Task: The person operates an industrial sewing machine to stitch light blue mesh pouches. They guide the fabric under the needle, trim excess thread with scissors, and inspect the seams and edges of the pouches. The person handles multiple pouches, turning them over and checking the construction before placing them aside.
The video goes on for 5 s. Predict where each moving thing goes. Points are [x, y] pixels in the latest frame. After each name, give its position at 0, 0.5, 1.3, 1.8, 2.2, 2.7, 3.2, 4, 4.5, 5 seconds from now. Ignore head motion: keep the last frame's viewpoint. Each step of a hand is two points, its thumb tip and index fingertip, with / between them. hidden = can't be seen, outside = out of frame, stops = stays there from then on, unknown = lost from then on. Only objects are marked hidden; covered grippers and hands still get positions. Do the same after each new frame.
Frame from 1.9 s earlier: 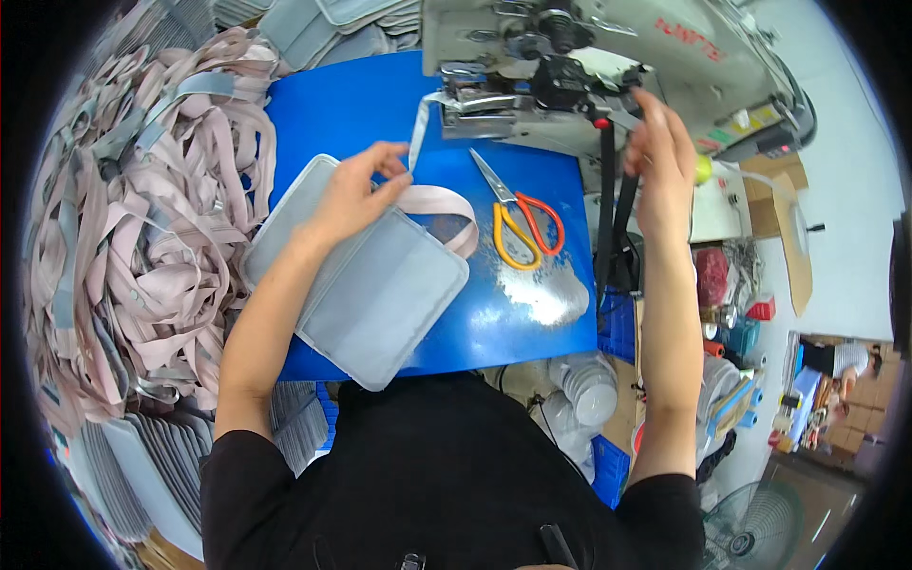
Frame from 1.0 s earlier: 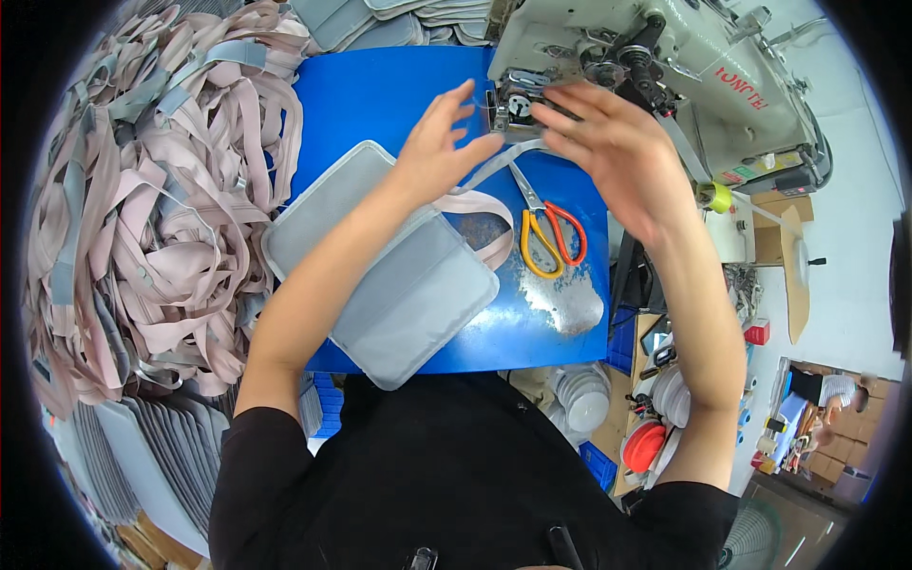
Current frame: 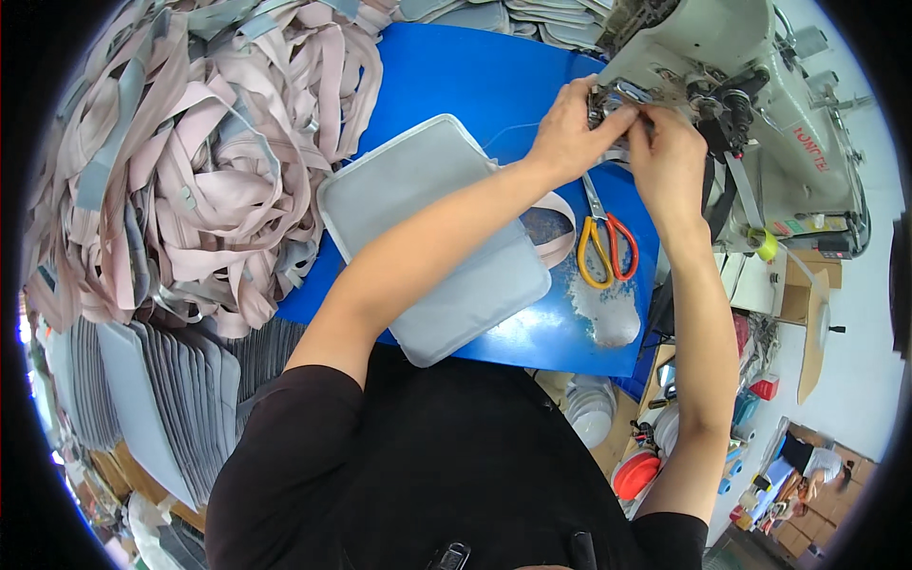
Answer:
empty metal bobbin: [608, 110] [606, 107] [791, 264] [820, 207] [835, 165] [845, 119] [840, 115] [832, 124] hidden hidden
bobbin full of gray thread: hidden hidden hidden [853, 129] [755, 265] [731, 336] [760, 361] [654, 423] [643, 368] [662, 363]
left hand: [626, 116]/[599, 83] [606, 119]/[598, 93] [648, 441]/[720, 429] [677, 490]/[744, 471] [760, 272]/[755, 255] [719, 333]/[754, 335] [740, 368]/[787, 356] [644, 428]/[681, 419] [640, 371]/[664, 356] [650, 344]/[664, 317]
right hand: [638, 119]/[638, 105] [620, 130]/[624, 114] [813, 276]/[800, 239] [859, 143]/[846, 125] [744, 294]/[775, 255] [849, 135]/[851, 115] [846, 161]/[855, 140] [846, 123]/[840, 121] [825, 80]/[818, 67] [810, 67]/[801, 46]

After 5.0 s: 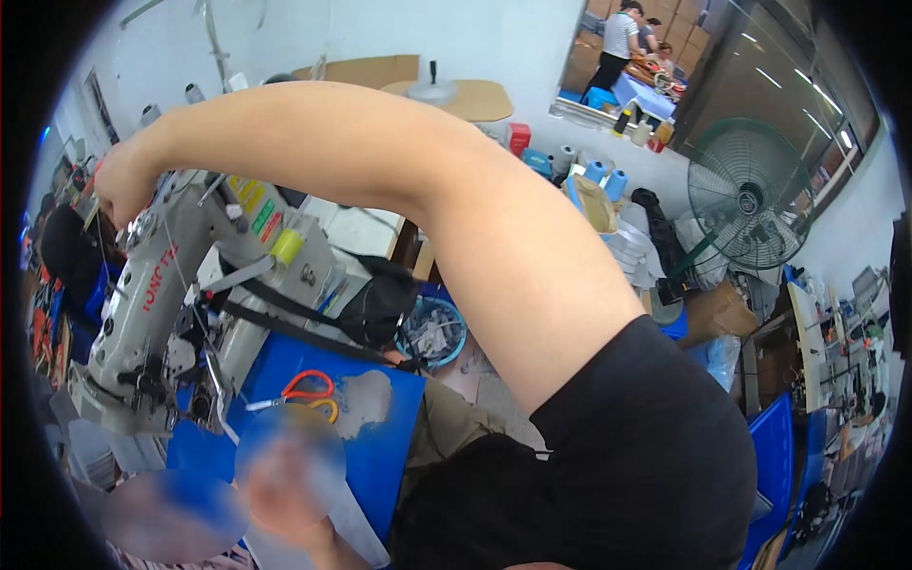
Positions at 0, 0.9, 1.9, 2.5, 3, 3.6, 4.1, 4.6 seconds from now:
scissors with red and yellow handles: [296, 398] [296, 398] [296, 398] [288, 407] [280, 335] [324, 406] [272, 463] [272, 463]
bobbin full of gray thread: [297, 464] [289, 435] [257, 466] outside outside [207, 541] [234, 427] [218, 420]
left hand: [284, 476]/[272, 456] [307, 438]/[291, 420] [273, 471]/[257, 454] outside unknown
right hand: [125, 230]/[122, 217] [157, 192]/[167, 183] [154, 196]/[144, 202] [324, 407]/[296, 388] [308, 328]/[265, 348] [345, 412]/[325, 384] [251, 429]/[240, 422] [211, 404]/[201, 402]

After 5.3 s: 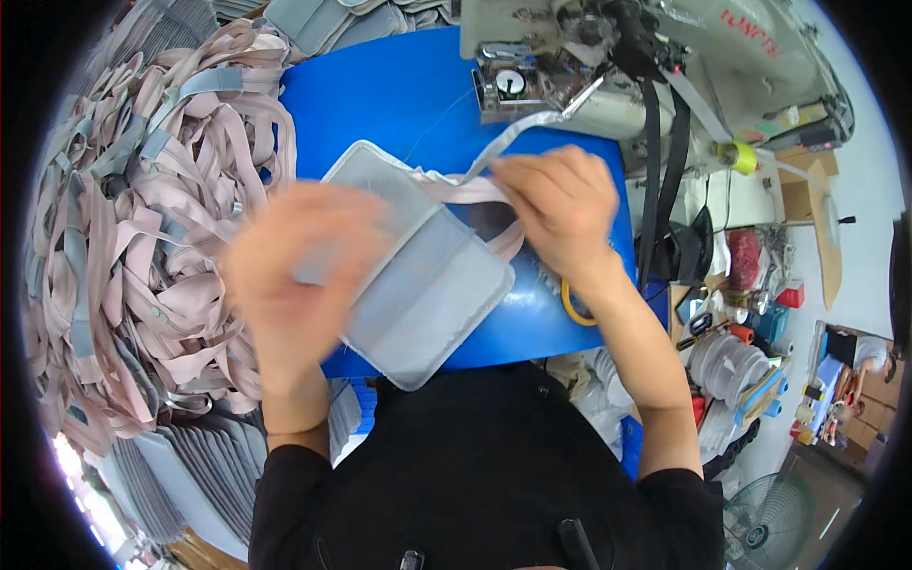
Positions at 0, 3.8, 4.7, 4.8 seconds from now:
left hand: [357, 237]/[365, 225] [466, 169]/[462, 169] [465, 126]/[466, 127] [463, 148]/[466, 145]

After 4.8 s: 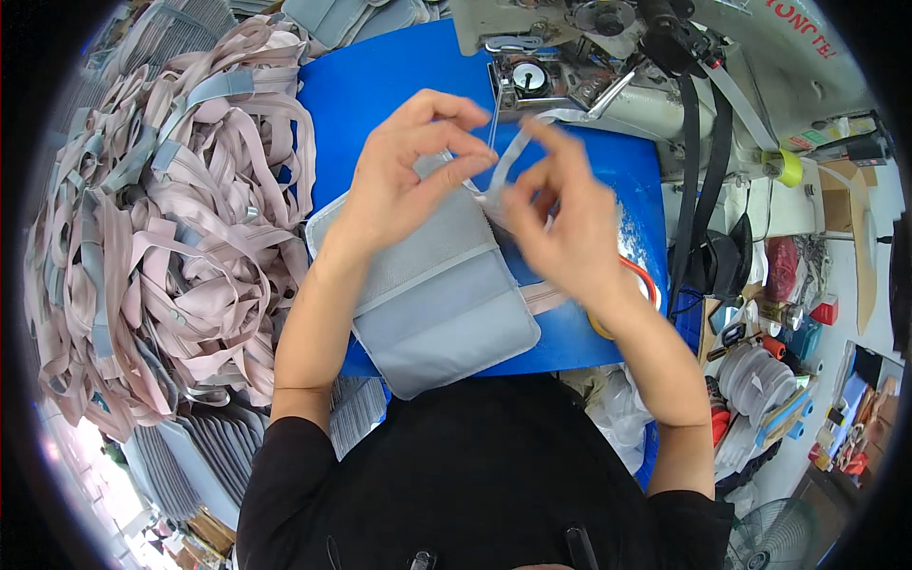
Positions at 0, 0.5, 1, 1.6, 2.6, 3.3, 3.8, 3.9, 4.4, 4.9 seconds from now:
light blue mesh pouch with pink zipper: [425, 279] [425, 279] [425, 279] [425, 279] [425, 279] [425, 278] [402, 260] [408, 254] [380, 244] [409, 256]
light gray binding tape: [514, 147] [514, 147] [548, 118] [461, 106] [429, 115] [469, 131] [444, 111] [456, 105] [466, 99] [470, 94]
metal binding folder attachment: [610, 93] [610, 93] [614, 88] [563, 86] [552, 82] stops
left hand: [481, 152]/[485, 149] [433, 143]/[434, 140] [544, 142]/[542, 123] [479, 116]/[481, 93] [367, 148]/[364, 152] [433, 183]/[426, 177] [410, 139]/[371, 140] [433, 130]/[392, 126] [448, 109]/[421, 105] [465, 114]/[455, 96]
right hand: [505, 201]/[519, 139] [539, 159]/[546, 88] [622, 100]/[592, 128] [557, 87]/[531, 120] [719, 108]/[732, 126] [754, 170]/[784, 137] [746, 131]/[760, 152] [765, 158]/[774, 178] [751, 169]/[782, 135] [711, 122]/[717, 99]

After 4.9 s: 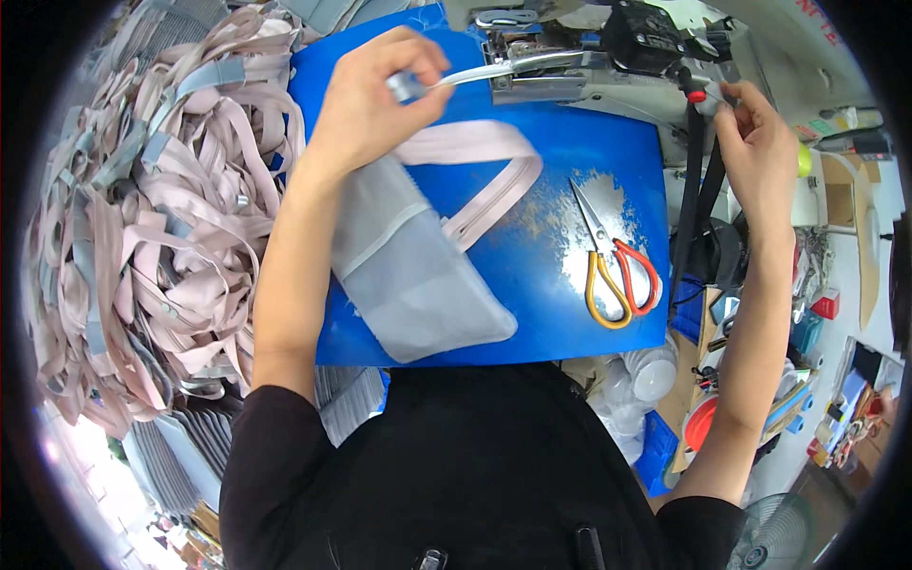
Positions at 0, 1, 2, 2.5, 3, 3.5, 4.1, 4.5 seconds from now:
light blue mesh pouch with pink zipper: [399, 242] [390, 224] [426, 210] [399, 208] [374, 223] [371, 226] [425, 196] [412, 199]
light gray binding tape: [463, 76] [485, 72] [495, 79] [473, 71] [469, 81] [488, 89] [497, 72] [463, 68]
left hand: [457, 95]/[446, 77] [481, 89]/[469, 81] [467, 57]/[467, 62] [443, 87]/[443, 70] [436, 111]/[420, 100] [459, 114]/[478, 94] [485, 50]/[501, 29] [416, 46]/[400, 69]
right hand: [715, 105]/[720, 83] [769, 152]/[778, 172] [793, 225]/[795, 238] [712, 100]/[733, 77] [725, 101]/[734, 104] [732, 110]/[741, 115] [761, 161]/[767, 166] [751, 139]/[760, 141]

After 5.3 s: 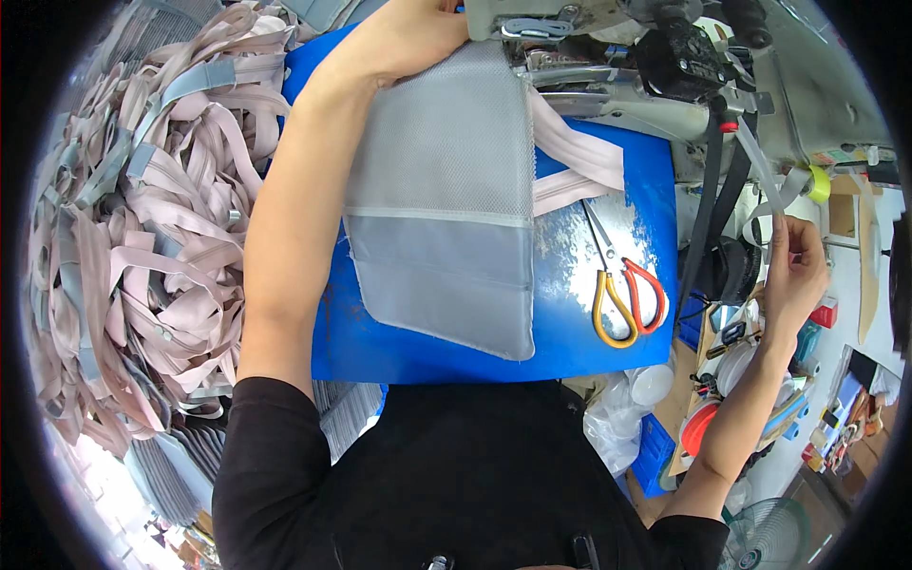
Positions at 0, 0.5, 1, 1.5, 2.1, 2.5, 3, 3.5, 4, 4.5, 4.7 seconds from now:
light blue mesh pouch with pink zipper: [442, 207] [454, 224] [438, 221] [425, 259] [439, 223] [420, 148] [431, 60] [379, 54] [437, 173] [442, 151] [444, 151]
left hand: [494, 25]/outside [482, 82]/[440, 15] [418, 319]/[459, 278] [408, 386]/[486, 352] [406, 354]/[498, 316] [386, 281]/[509, 239] [359, 117]/[475, 91] [415, 133]/[484, 86] [520, 174]/[525, 109] [427, 214]/[478, 160] [441, 223]/[470, 172]
right hand: [780, 216]/[783, 224] [584, 179]/[614, 124] [531, 219]/[510, 209] [537, 243]/[507, 227] [532, 255]/[510, 222] [525, 216]/[504, 181] [514, 117]/[496, 100] [512, 114]/[499, 102] [508, 164]/[515, 114] [483, 238]/[518, 220] [501, 212]/[534, 194]

